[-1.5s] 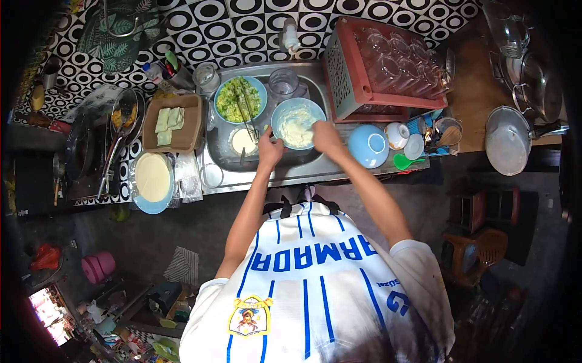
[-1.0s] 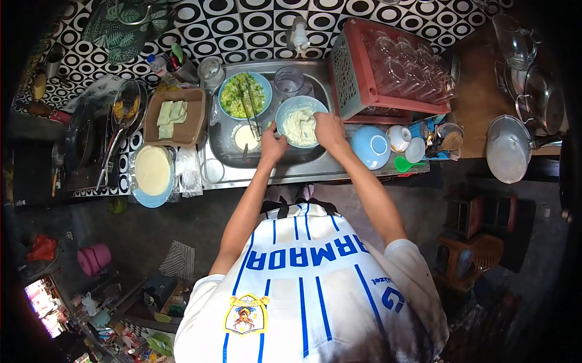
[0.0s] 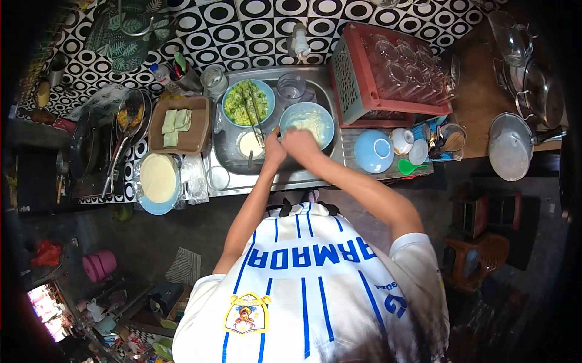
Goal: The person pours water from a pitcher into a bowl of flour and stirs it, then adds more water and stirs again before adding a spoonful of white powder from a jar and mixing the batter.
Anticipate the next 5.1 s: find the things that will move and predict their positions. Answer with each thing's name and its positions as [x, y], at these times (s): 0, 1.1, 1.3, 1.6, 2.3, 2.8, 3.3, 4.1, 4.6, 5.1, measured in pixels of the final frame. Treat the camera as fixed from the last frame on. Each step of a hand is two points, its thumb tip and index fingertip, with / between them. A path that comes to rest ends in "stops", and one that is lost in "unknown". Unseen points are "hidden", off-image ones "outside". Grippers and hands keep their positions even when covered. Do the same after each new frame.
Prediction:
metal mixing spoon: hidden [319, 130] [307, 139] [314, 135] [314, 128] [310, 135] [314, 144] [314, 128] [314, 140] [322, 134]
right hand: [295, 143]/[294, 139] [331, 134]/[329, 135] [317, 145]/[314, 143] [325, 140]/[319, 136] [323, 139]/[319, 133] [324, 142]/[317, 135] [331, 150]/[323, 145] [324, 131]/[321, 128] [324, 136]/[321, 136] [331, 135]/[328, 134]

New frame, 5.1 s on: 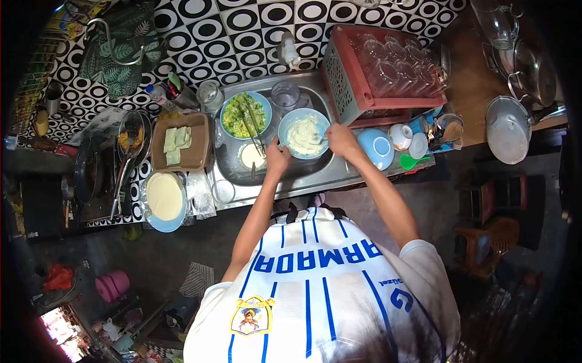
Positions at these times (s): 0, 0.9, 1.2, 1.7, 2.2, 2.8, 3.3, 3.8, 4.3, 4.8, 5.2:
metal mixing spoon: [321, 139] [311, 147] [313, 117] [315, 129] [313, 127] [316, 147] [315, 143] [314, 144] [320, 147] [326, 146] [326, 146]
left hand: [284, 147]/[282, 135] [283, 147]/[280, 136] [284, 147]/[280, 136] [285, 147]/[280, 136] [284, 147]/[280, 135] [283, 147]/[280, 135] [284, 147]/[281, 135] [284, 148]/[282, 136] [283, 148]/[276, 138] [205, 147]/[204, 141] [194, 117]/[193, 110]
right hand: [330, 139]/[327, 138] [326, 156]/[319, 152] [323, 124]/[320, 121] [326, 133]/[321, 130] [324, 137]/[316, 131] [326, 146]/[321, 143] [322, 142]/[318, 142] [322, 144]/[319, 143] [324, 147]/[331, 141] [246, 133]/[253, 128] [210, 103]/[209, 98]

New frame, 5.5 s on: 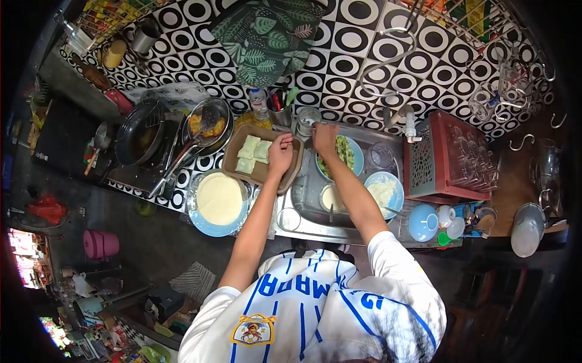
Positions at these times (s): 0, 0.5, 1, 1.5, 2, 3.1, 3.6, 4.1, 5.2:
glass jar of white powder: [307, 121] [319, 151] [323, 193] [332, 196] [344, 202] [376, 201] [380, 197] [382, 199] [376, 190]
small metal powder spoon: [310, 123] [322, 159] [328, 201] [340, 208] [359, 213] [398, 212] [410, 210] [412, 206] [412, 205]
left hand: [290, 143]/[290, 134] [323, 171]/[311, 134] [328, 210]/[315, 181] [338, 212]/[326, 185] [349, 218]/[342, 191] [382, 215]/[382, 190] [386, 211]/[385, 185] [389, 212]/[389, 187] [386, 206]/[383, 179]
right hand: [313, 131]/[314, 128] [334, 171]/[335, 165] [335, 201]/[340, 208] [350, 206]/[352, 215] [366, 210]/[365, 220] [392, 215]/[393, 222] [411, 212]/[408, 221] [409, 207]/[406, 215] [415, 208]/[411, 218]

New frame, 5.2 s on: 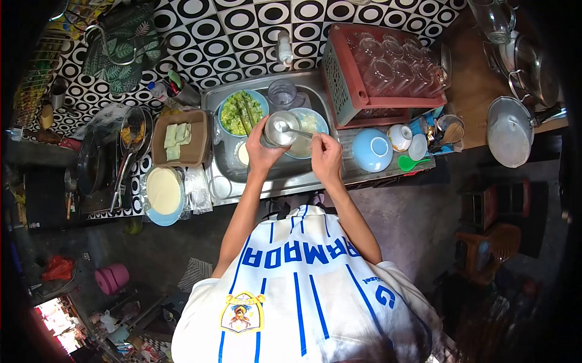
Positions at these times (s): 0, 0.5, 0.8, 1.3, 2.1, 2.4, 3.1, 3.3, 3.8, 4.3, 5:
glass jar of white powder: [280, 130] [261, 125] [264, 129] [284, 136] [286, 136] [289, 137] [291, 137] [289, 135] [278, 130] [271, 129] [262, 130]
small metal powder spoon: [296, 132] [315, 128] [317, 133] [293, 134] [290, 135] [290, 133] [286, 134] [285, 136] [303, 133] [319, 129] [319, 129]
left hand: [288, 143]/[269, 116] [273, 134]/[248, 116] [275, 139]/[251, 119] [290, 148]/[273, 121] [292, 144]/[276, 119] [295, 145]/[281, 120] [292, 143]/[280, 120] [291, 142]/[278, 120] [286, 140]/[265, 118] [282, 139]/[258, 119] [275, 138]/[250, 119]
right hand: [315, 134]/[317, 148] [332, 140]/[332, 150] [328, 142]/[330, 150] [301, 141]/[305, 149] [298, 142]/[304, 148] [299, 138]/[303, 145] [291, 141]/[295, 149] [291, 141]/[296, 150] [320, 139]/[322, 153] [336, 136]/[336, 150] [334, 138]/[334, 147]

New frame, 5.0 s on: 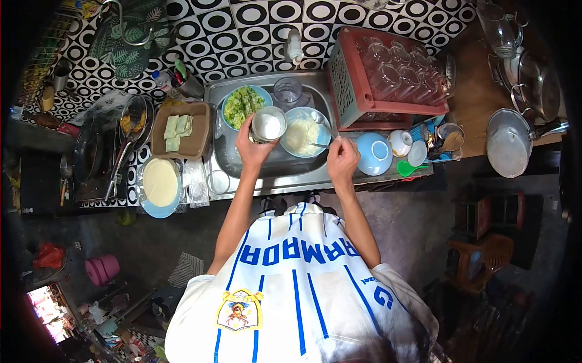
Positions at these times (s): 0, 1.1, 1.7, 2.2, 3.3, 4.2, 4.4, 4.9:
glass jar of white powder: [267, 125] [265, 133] [253, 151] [251, 153] [273, 133] [276, 134] [276, 137] [273, 139]
small metal powder spoon: [325, 128] [313, 134] [259, 159] [259, 158] [330, 131] [293, 139] [284, 143] [277, 146]
left hand: [279, 135]/[255, 114] [274, 146]/[254, 121] [259, 157]/[246, 132] [255, 159]/[243, 134] [279, 147]/[264, 119] stops
right hand: [338, 138]/[338, 147] [326, 149]/[328, 161] [274, 166]/[282, 170] [278, 160]/[289, 169] [350, 138]/[349, 153] [312, 142]/[321, 150] [299, 145]/[309, 151] [291, 150]/[300, 154]

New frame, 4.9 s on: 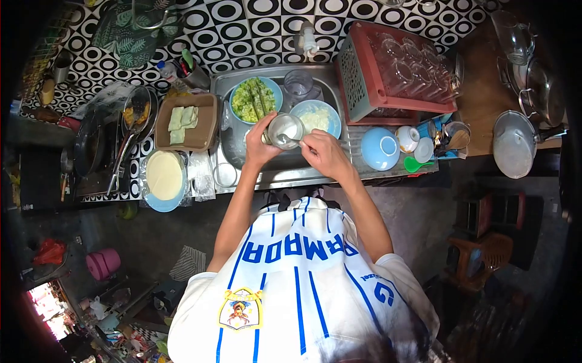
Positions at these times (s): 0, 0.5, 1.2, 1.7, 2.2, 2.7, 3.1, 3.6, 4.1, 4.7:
glass jar of white powder: [285, 132] [284, 128] [278, 123] [269, 126] [221, 101] [217, 76] stops
metal mixing spoon: [330, 139] [330, 139] [330, 139] [330, 139] [330, 139] [330, 139] [330, 139] [325, 136] [320, 132] [320, 127]
small metal powder spoon: [291, 139] [300, 136] [339, 129] [280, 129] [217, 98] [217, 75] hidden hidden hidden hidden
left hand: [289, 141]/[275, 113] [289, 139]/[275, 110] [285, 134]/[268, 107] [278, 139]/[259, 114] [230, 113]/[204, 94] [207, 96]/[192, 84] [199, 115]/[190, 105] [256, 144]/[256, 132] [298, 141]/[286, 130] [293, 136]/[287, 124]
right hand: [305, 144]/[314, 148] [323, 136]/[329, 147] [350, 134]/[352, 141] [303, 127]/[308, 138] [232, 105]/[229, 95] [222, 83]/[224, 79] [223, 85]/[225, 81] [292, 114]/[301, 107] [330, 142]/[329, 138] [330, 135]/[327, 134]

